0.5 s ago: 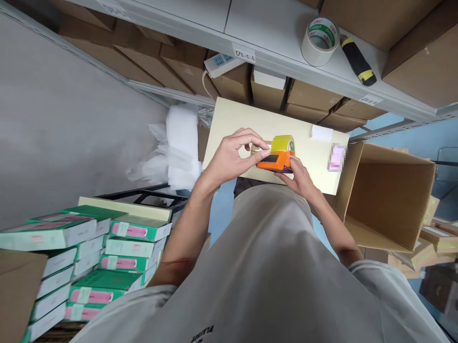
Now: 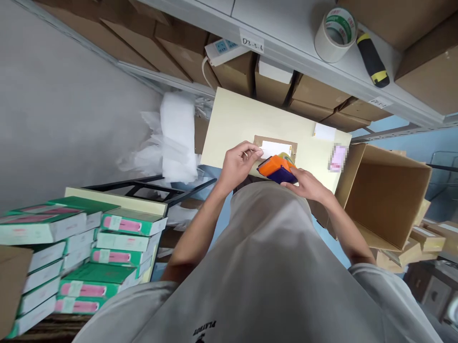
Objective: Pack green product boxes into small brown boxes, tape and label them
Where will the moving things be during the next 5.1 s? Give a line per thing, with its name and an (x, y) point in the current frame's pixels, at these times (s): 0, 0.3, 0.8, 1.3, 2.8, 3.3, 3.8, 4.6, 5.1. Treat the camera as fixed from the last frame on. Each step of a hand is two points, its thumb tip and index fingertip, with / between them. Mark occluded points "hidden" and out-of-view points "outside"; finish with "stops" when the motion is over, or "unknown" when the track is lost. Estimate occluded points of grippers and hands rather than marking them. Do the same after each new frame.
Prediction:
orange and blue tape dispenser: (278, 169) (288, 162) (285, 154) (284, 155) (324, 160) (300, 157) (298, 157) (288, 50) (302, 139)
left hand: (261, 150)/(257, 154) (242, 148)/(242, 149) (247, 142)/(245, 148) (255, 148)/(252, 147) (255, 148)/(253, 148) (253, 147)/(251, 147) (241, 143)/(238, 140) (274, 88)/(288, 56) (277, 151)/(284, 141)
right hand: (281, 183)/(285, 179) (292, 174)/(298, 173) (285, 160)/(293, 161) (287, 158)/(293, 161) (318, 165)/(330, 168) (299, 161)/(304, 161) (295, 160)/(301, 164) (285, 84)/(291, 84) (298, 148)/(302, 145)

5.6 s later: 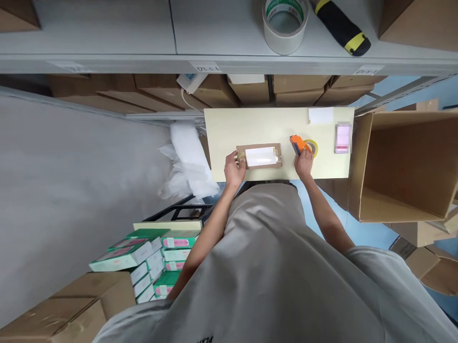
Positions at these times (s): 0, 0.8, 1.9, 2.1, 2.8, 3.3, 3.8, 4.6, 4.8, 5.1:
orange and blue tape dispenser: (303, 146) (303, 149) (303, 149) (303, 149) (302, 143) (290, 167) (297, 173) (299, 186) stops
small brown cardboard box: (260, 156) (261, 155) (261, 138) (259, 143) (251, 144) stops
left hand: (242, 160)/(238, 150) (244, 155)/(244, 159) (246, 150)/(239, 144) (241, 156)/(238, 150) (254, 178)/(251, 168) (286, 179)/(286, 176) (294, 185)/(294, 181) (290, 191)/(286, 189) (292, 197)/(287, 194) (286, 194)/(285, 192)

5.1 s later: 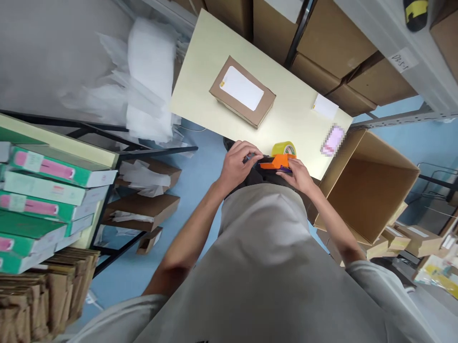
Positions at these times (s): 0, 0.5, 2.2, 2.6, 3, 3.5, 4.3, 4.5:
orange and blue tape dispenser: (278, 160) (275, 163) (278, 140) (266, 142) (266, 147) (297, 139) (290, 109) (286, 114)
left hand: (264, 155)/(260, 158) (244, 151)/(245, 155) (249, 111)/(249, 109) (246, 112)/(240, 106) (245, 113)/(237, 106) (243, 114)/(235, 105) (241, 115)/(234, 107) (234, 116)/(232, 105)
right hand: (274, 174)/(275, 167) (276, 173)/(284, 173) (272, 148)/(278, 147) (262, 153)/(262, 149) (256, 157)/(260, 150) (285, 145)/(289, 143) (288, 119)/(286, 114) (284, 125)/(281, 122)

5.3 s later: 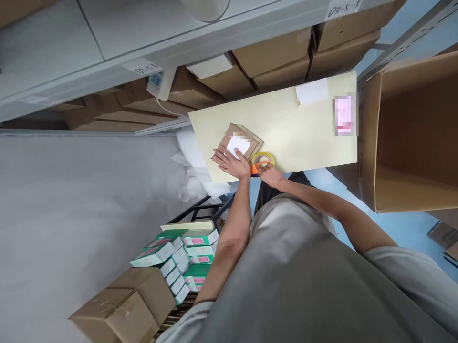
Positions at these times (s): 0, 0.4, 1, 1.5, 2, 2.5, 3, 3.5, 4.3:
orange and blue tape dispenser: (261, 165) (294, 156) (275, 126) (276, 132) (257, 160) (285, 151) (271, 142) (274, 128) outside
small brown cardboard box: (239, 147) (240, 147) (239, 148) (239, 148) (223, 143) (226, 143) (228, 142) (223, 146) (158, 180)
left hand: (236, 149)/(221, 146) (235, 150)/(220, 146) (236, 149)/(220, 146) (236, 149)/(221, 143) (245, 144)/(229, 134) (247, 148)/(231, 134) (251, 150)/(237, 135) (248, 153)/(241, 137) (92, 84)/(72, 44)
right hand: (264, 172)/(262, 170) (296, 163)/(292, 155) (281, 135)/(277, 126) (280, 139)/(276, 132) (259, 167)/(257, 166) (285, 162)/(284, 151) (269, 151)/(273, 145) (268, 137)/(277, 129) (101, 45)/(134, 31)

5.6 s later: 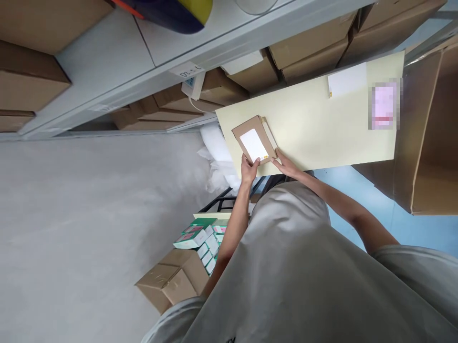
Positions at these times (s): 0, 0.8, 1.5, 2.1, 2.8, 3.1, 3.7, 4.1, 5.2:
small brown cardboard box: (255, 142) (262, 152) (278, 143) (277, 146) (282, 146) (282, 141) (279, 136) stops
white shipping label: (347, 80) (347, 80) (347, 80) (347, 80) (347, 80) (347, 80) (347, 80) (340, 81) (363, 65)
right hand: (269, 158)/(273, 147) (285, 139)/(279, 146) (289, 138)/(302, 135) (298, 138)/(299, 140) (305, 158)/(305, 147) (306, 154)/(304, 143) (358, 89)/(358, 85) (352, 78)/(352, 79) (375, 52)/(372, 57)

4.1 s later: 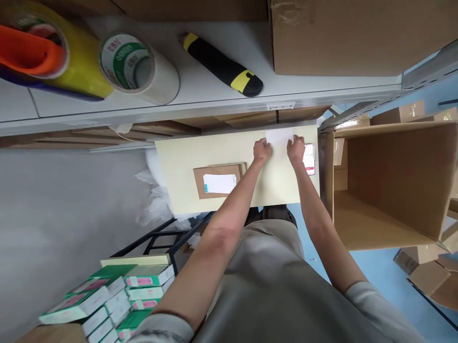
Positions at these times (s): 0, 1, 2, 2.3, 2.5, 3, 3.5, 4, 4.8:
white shipping label: (279, 137) (288, 133) (303, 135) (303, 135) (303, 134) (307, 135) (272, 152) (206, 215) (92, 266)
left hand: (269, 144)/(271, 142) (292, 150)/(295, 140) (291, 146)/(295, 130) (296, 146)/(294, 128) (295, 149)/(295, 128) (292, 150)/(296, 131) (274, 152)/(282, 159) (201, 228)/(214, 218) (91, 282)/(121, 262)
right hand: (288, 136)/(290, 136) (294, 126)/(297, 127) (317, 133)/(313, 137) (316, 133)/(312, 137) (317, 127)/(312, 133) (324, 129)/(316, 135) (269, 170)/(266, 170) (196, 232)/(198, 207) (71, 289)/(93, 234)

